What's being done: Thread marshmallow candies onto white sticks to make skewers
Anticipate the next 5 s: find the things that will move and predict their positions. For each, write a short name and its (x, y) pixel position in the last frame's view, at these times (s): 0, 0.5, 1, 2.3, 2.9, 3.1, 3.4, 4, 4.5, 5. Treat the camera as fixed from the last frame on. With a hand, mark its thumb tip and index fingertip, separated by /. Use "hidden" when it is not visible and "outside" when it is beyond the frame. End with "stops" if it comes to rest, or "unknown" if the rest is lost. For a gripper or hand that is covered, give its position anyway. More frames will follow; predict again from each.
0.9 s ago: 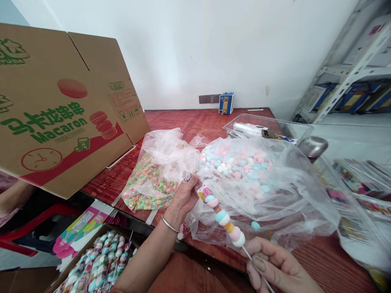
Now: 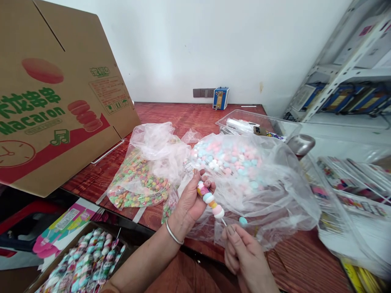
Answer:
printed clear wrapper sleeve: (198, 181) (204, 182) (205, 183) (209, 188) (209, 187) (207, 187) (210, 190) stops
marshmallow candy skewer: (209, 199) (213, 199) (216, 199) (217, 201) (216, 200) (214, 197) (214, 196) (210, 195) stops
left hand: (197, 171)/(203, 172) (206, 175)/(209, 176) (204, 173)/(211, 176) (210, 177)/(218, 188) (219, 187)/(211, 175) (215, 182)/(214, 178) (211, 182)/(218, 184) (204, 173)/(205, 173) (210, 177)/(214, 180) (208, 174)/(213, 180)
right hand: (229, 225)/(223, 240) (226, 227)/(223, 221) (229, 225)/(226, 226) (232, 224)/(228, 237) (229, 218)/(224, 228) (226, 220)/(219, 220) (226, 219)/(222, 218) (230, 220)/(224, 210) (225, 215)/(220, 224) (223, 215)/(220, 228)

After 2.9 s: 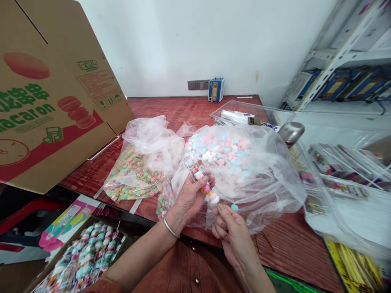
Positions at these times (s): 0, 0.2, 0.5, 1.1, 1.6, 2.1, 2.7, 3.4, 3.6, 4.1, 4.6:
printed clear wrapper sleeve: (200, 177) (198, 177) (202, 180) (199, 182) (200, 179) (201, 182) (208, 179) (221, 174) (225, 178) (215, 179) (209, 179)
marshmallow candy skewer: (206, 188) (204, 186) (205, 185) (201, 184) (202, 181) (202, 182) (208, 179) (221, 175) (225, 178) (215, 179) (209, 181)
left hand: (209, 176)/(203, 165) (205, 172)/(205, 168) (202, 172)/(210, 174) (196, 164)/(197, 164) (201, 168)/(206, 171) (199, 165)/(205, 170) (217, 182)/(221, 181) (226, 196)/(222, 197) (233, 204)/(228, 207) (224, 193)/(223, 197) (219, 199)/(219, 200)
right hand: (218, 205)/(214, 214) (216, 207)/(211, 207) (216, 206)/(213, 206) (220, 207)/(216, 199) (215, 202)/(211, 211) (213, 202)/(210, 214) (221, 206)/(214, 208) (229, 206)/(223, 215) (231, 205)/(225, 212) (230, 209)/(224, 198) (221, 206)/(216, 216)

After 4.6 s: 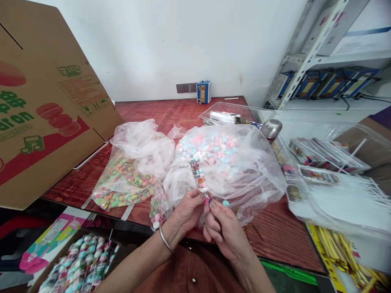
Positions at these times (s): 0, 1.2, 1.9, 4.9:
printed clear wrapper sleeve: (199, 178) (210, 187) (229, 199) (105, 207)
marshmallow candy skewer: (200, 180) (210, 187) (228, 199) (106, 207)
left hand: (209, 196)/(209, 198) (209, 200)/(207, 200) (209, 200)/(214, 203) (116, 206)/(115, 203)
right hand: (211, 203)/(207, 213) (256, 240)/(251, 243) (220, 204)/(223, 206) unknown

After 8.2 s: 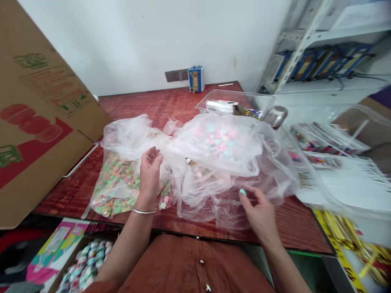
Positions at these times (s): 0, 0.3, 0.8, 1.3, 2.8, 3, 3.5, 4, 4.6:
blue marshmallow: (243, 192) (239, 187) (179, 179) (169, 184) (165, 188) (167, 187) hidden hidden (169, 186)
large plastic bag of pastel marshmallows: (226, 164) (226, 164) (226, 164) (226, 164) (226, 164) (226, 164) (226, 164) (226, 164) (218, 161)
small clear bag of mixed candies: (165, 194) (167, 187) (174, 190) (165, 195) (159, 195) (163, 195) (162, 199) (160, 186) (171, 194)
left hand: (161, 157)/(156, 150) (172, 186)/(167, 179) (173, 186)/(171, 189) (159, 187)/(162, 193) (144, 186)/(143, 192) (148, 188)/(148, 193) (152, 192)/(152, 197) (156, 187)/(157, 188) (237, 207)/(241, 191)
right hand: (242, 193)/(240, 187) (234, 193)/(238, 182) (181, 177)/(179, 174) (171, 180)/(169, 180) (172, 192)/(170, 195) (172, 195)/(169, 199) (163, 193)/(160, 196) (165, 192)/(165, 197) (282, 219)/(278, 222)

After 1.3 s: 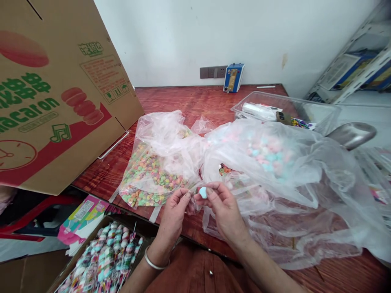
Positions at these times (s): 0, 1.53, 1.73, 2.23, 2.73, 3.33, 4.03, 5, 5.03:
blue marshmallow: (203, 192) (193, 191) (196, 192) hidden hidden (196, 190) stops
large plastic bag of pastel marshmallows: (275, 181) (275, 181) (275, 181) (275, 181) (275, 181) (254, 175) (263, 174) (257, 184) (256, 184)
small clear bag of mixed candies: (194, 200) (185, 197) (190, 198) (187, 202) (188, 188) (198, 199) stops
left hand: (192, 193)/(193, 198) (176, 187)/(174, 193) (180, 190)/(178, 195) (181, 195)/(181, 200) (188, 191)/(188, 192) (276, 237)/(284, 218) (271, 221)/(279, 216) (235, 153)/(242, 148) (236, 156)/(247, 151)
right hand: (208, 189)/(205, 188) (202, 199)/(198, 201) (203, 203)/(198, 206) (191, 197)/(187, 199) (195, 198)/(194, 203) (346, 274)/(337, 274) (359, 265)/(342, 256) (245, 186)/(241, 174) (244, 185)/(240, 172)

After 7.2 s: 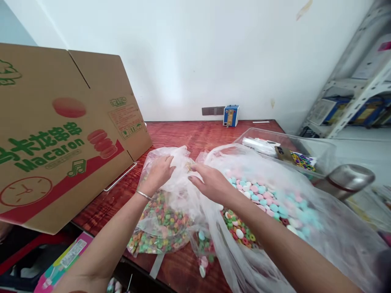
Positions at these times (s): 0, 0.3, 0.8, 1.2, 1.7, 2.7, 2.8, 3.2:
handful of colorful ring candies: hidden hidden hidden hidden (174, 172) (176, 169) (173, 167) (182, 154)
left hand: (174, 166)/(174, 158) (142, 183)/(143, 176) (155, 187)/(161, 176) (159, 192)/(158, 195) (176, 178)/(173, 174) (178, 176)/(173, 163) (176, 174)/(172, 162) (184, 167)/(185, 149)
right hand: (191, 176)/(189, 169) (175, 218)/(175, 213) (164, 194)/(162, 190) (175, 184)/(175, 179) (176, 174)/(177, 171) (176, 176)/(171, 169) (174, 175)/(170, 165) (182, 166)/(179, 150)

